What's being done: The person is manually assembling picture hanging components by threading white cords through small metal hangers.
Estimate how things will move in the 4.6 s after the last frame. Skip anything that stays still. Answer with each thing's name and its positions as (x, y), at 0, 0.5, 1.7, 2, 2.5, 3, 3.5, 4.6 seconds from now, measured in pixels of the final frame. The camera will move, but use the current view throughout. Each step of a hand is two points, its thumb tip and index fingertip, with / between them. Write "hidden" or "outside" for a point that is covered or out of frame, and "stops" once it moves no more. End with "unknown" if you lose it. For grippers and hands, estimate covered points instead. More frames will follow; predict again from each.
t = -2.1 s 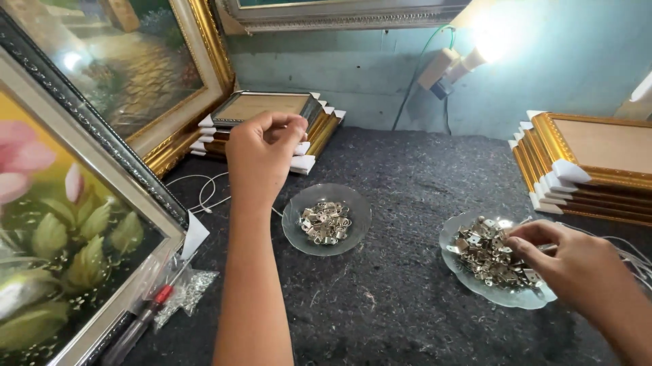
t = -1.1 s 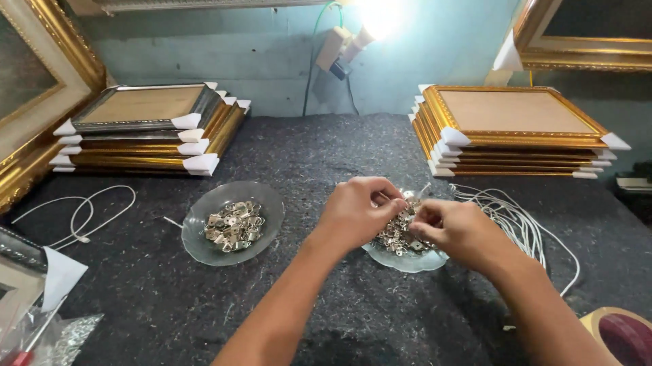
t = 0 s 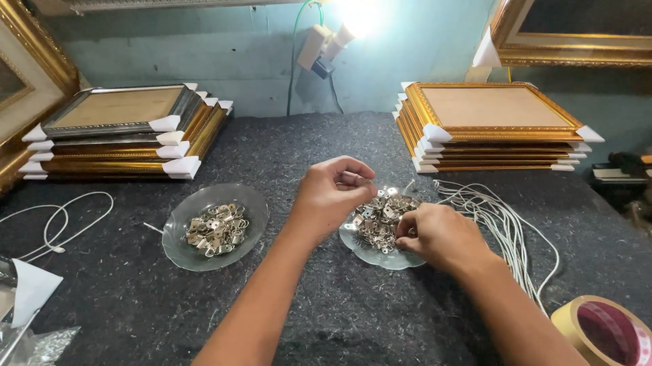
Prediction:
small metal hanger plate: hidden hidden (395, 170) (400, 169) (406, 163) stops
left hand: (372, 194)/(372, 177) (366, 192)/(371, 172) (393, 183)/(382, 155) (396, 177)/(381, 154) (399, 162)/(395, 164) (400, 174)/(397, 164) (401, 173)/(399, 166) (397, 168)/(396, 160)
right hand: (403, 244)/(401, 243) (394, 244)/(398, 240) (394, 175)/(400, 163) (411, 163)/(405, 161) (408, 169)/(415, 157) (412, 166)/(408, 149) (405, 169)/(404, 164) (413, 166)/(409, 160)

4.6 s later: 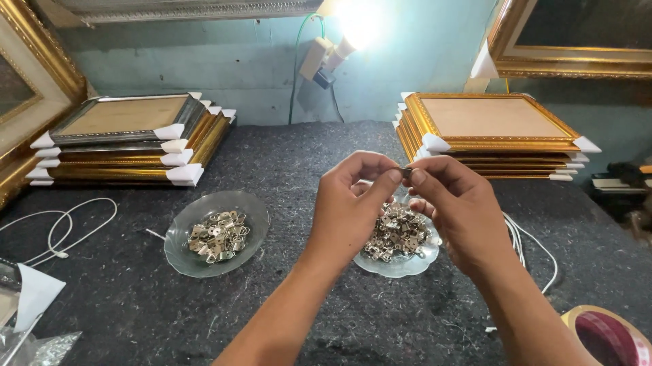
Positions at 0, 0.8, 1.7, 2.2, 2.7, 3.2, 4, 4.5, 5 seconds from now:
small metal hanger plate: (404, 171) (410, 173) (408, 170) (407, 168) (408, 168) (399, 165) (404, 175) (397, 189) (396, 193)
left hand: (396, 176)/(394, 168) (402, 181)/(414, 163) (406, 189)/(414, 184) (399, 182)/(401, 180) (398, 175)/(397, 172) (397, 177)/(394, 178) (416, 200)/(405, 180) (393, 182)/(380, 167) (388, 193)/(364, 180)
right hand: (412, 174)/(408, 168) (417, 169)/(396, 171) (413, 175)/(402, 192) (403, 181)/(408, 162) (409, 176)/(408, 150) (400, 187)/(404, 164) (404, 184)/(412, 168) (397, 202)/(400, 192) (398, 199)/(399, 200)

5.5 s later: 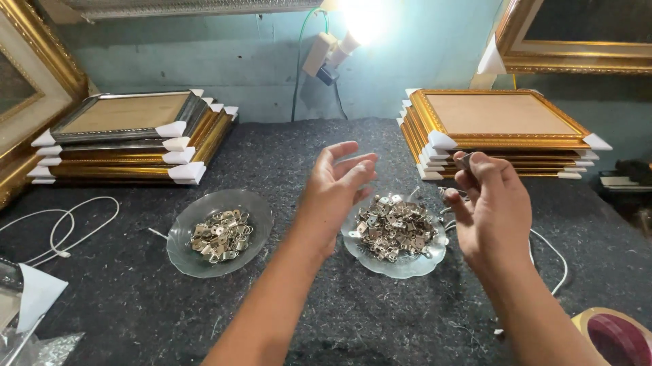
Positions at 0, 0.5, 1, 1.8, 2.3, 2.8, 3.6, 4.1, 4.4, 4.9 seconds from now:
small metal hanger plate: (467, 161) (417, 179) (412, 172) (418, 174) (414, 169) (411, 164) (419, 176) (420, 177) (420, 177) (414, 165)
left hand: (372, 165)/(353, 149) (416, 192)/(410, 178) (410, 181)/(408, 169) (416, 179)/(417, 172) (427, 195)/(432, 193) (401, 173)/(402, 172) (412, 177)/(405, 183) (424, 187)/(425, 185) (419, 184)/(413, 184) (419, 180)/(409, 175)
right hand: (475, 165)/(480, 168) (424, 175)/(431, 177) (419, 178)/(440, 161) (425, 170)/(414, 177) (424, 186)/(426, 197) (415, 180)/(410, 175) (425, 172)/(422, 180) (424, 176)/(423, 177) (425, 172)/(412, 175) (423, 173)/(411, 164)

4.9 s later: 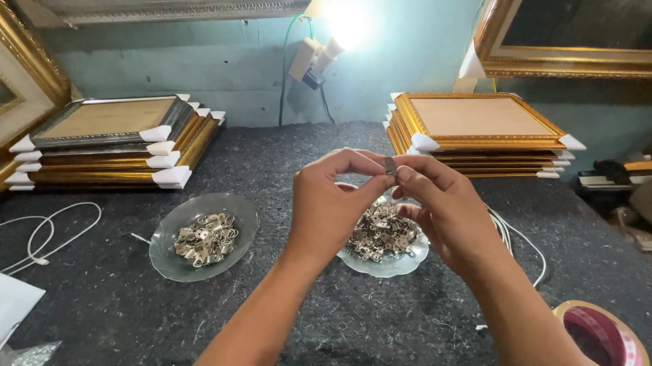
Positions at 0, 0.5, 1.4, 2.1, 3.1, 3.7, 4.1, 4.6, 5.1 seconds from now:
small metal hanger plate: (390, 166) (393, 167) hidden (374, 162) (388, 170) (395, 177) (397, 178) (399, 180) (391, 171)
left hand: (394, 179)/(384, 175) (402, 179)/(400, 165) (396, 178)/(407, 168) (375, 172)/(375, 160) (387, 175)/(393, 165) (386, 174)/(397, 171) (386, 183)/(398, 182) (391, 179)/(398, 177) (385, 172)/(392, 164)
right hand: (399, 173)/(389, 165) (399, 165)/(390, 169) (403, 168)/(388, 171) (390, 171)/(380, 172) (397, 175)/(397, 174) (395, 184)/(391, 195) (404, 187)/(395, 209) (405, 188)/(391, 206) (399, 174)/(389, 176)

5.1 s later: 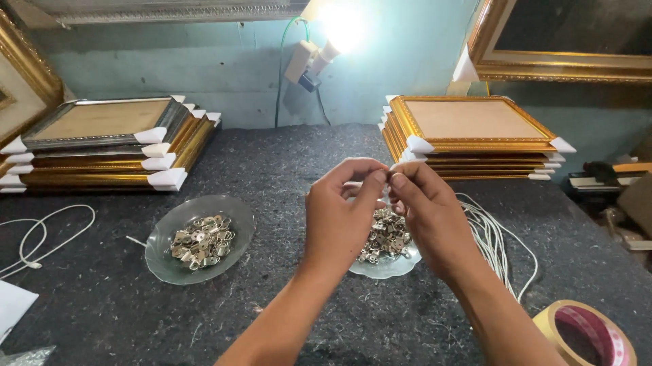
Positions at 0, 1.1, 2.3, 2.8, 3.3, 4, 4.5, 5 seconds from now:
small metal hanger plate: (388, 175) (391, 174) (356, 183) hidden hidden hidden hidden hidden
left hand: (382, 176)/(389, 167) (385, 176)/(387, 173) (354, 187)/(350, 178) (162, 211)/(168, 197) (90, 255)/(88, 241) (90, 251)/(105, 234) (92, 252)/(108, 234) (91, 252)/(110, 234)
right hand: (395, 178)/(386, 179) (397, 176)/(387, 178) (444, 197)/(415, 207) (447, 195)/(415, 213) (421, 201)/(401, 202) (413, 191)/(390, 199) (413, 192)/(392, 202) (407, 194)/(390, 200)

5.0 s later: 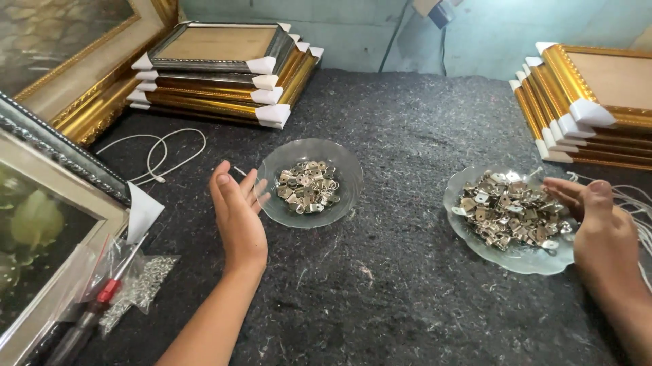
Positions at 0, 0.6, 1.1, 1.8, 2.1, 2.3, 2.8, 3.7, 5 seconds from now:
small metal hanger plate: hidden hidden hidden (534, 208) (514, 193) (508, 190) (511, 192) (516, 196) (528, 196)
left hand: (219, 179)/(228, 163) (428, 263)/(420, 199) (528, 211)/(519, 179) (539, 224)/(538, 202) (506, 198)/(507, 193) (501, 197)/(502, 191) (507, 201)/(510, 193) (511, 204)/(516, 196) (516, 199)/(523, 194)
right hand: (600, 178)/(548, 181) (605, 181)/(553, 184) (538, 222)/(532, 214) (543, 206)/(535, 195) (537, 203)/(527, 196) (519, 233)/(512, 226) (516, 234)/(513, 231) (531, 233)/(523, 232) (541, 199)/(531, 185)

